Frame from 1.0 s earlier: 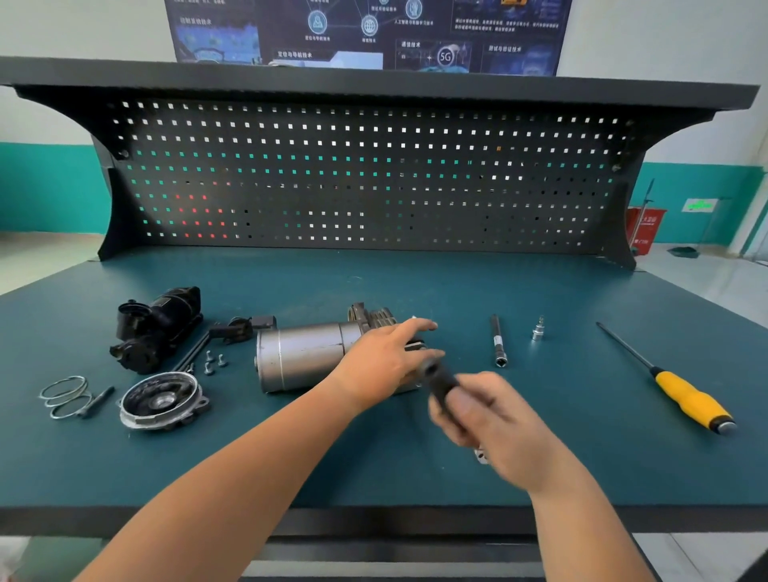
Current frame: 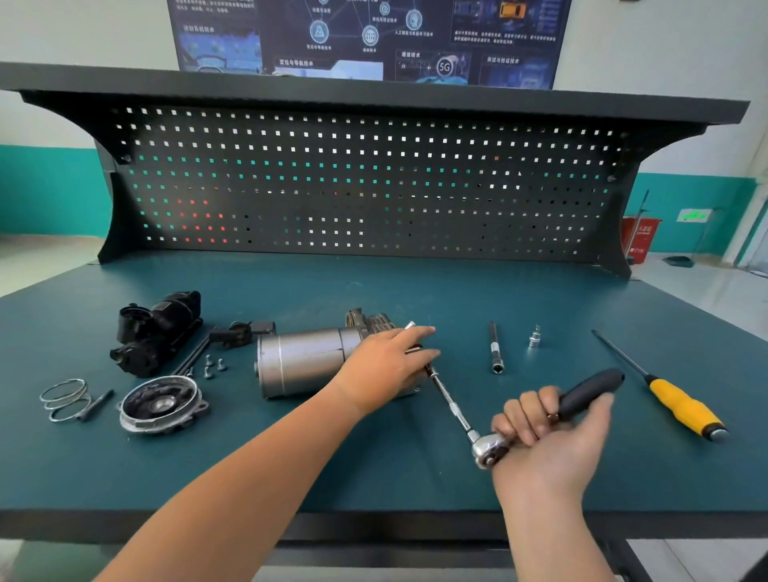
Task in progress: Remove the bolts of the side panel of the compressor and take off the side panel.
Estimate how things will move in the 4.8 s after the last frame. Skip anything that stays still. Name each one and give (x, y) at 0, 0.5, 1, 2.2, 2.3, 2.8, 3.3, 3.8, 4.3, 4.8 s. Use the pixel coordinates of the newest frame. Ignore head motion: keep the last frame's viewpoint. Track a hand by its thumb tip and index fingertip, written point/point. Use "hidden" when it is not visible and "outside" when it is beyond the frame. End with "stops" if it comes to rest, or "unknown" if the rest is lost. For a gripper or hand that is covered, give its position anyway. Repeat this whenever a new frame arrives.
ratchet wrench with black handle: (534, 426) (603, 430) (554, 410) (541, 408) stops
square metal side panel: hidden (417, 392) (417, 392) (417, 392) (417, 392) (415, 404) (357, 427) (176, 440) (192, 445) (233, 438)
left hand: (415, 376)/(431, 359) (418, 364)/(422, 353) (424, 367)/(425, 359) (429, 354)/(421, 347) (425, 353)/(421, 346) (399, 367)/(418, 366) (189, 377)/(209, 358) (197, 354)/(209, 350) (195, 340)/(208, 340) (278, 440)/(251, 388)
right hand: (601, 390)/(556, 418) (623, 393)/(577, 426) (474, 388)/(489, 366) (418, 376)/(412, 380) (417, 378)/(411, 377) (412, 385)/(424, 395) (370, 408)/(365, 386) (211, 447)/(202, 436) (193, 487)/(205, 447) (273, 392)/(299, 327)

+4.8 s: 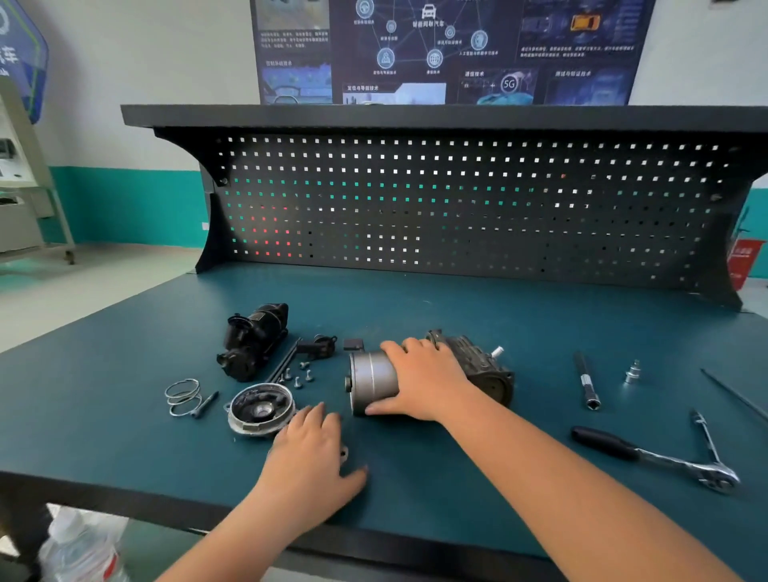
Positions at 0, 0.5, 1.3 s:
square metal side panel: (336, 452) (367, 408) (361, 383)
silver cylindrical compressor body: (430, 378) (455, 351) (441, 336)
left hand: (369, 457)/(341, 403) (378, 417)/(380, 382) (368, 394)/(367, 374)
right hand: (362, 408)/(384, 345) (390, 367)/(415, 323) (436, 361)/(423, 328)

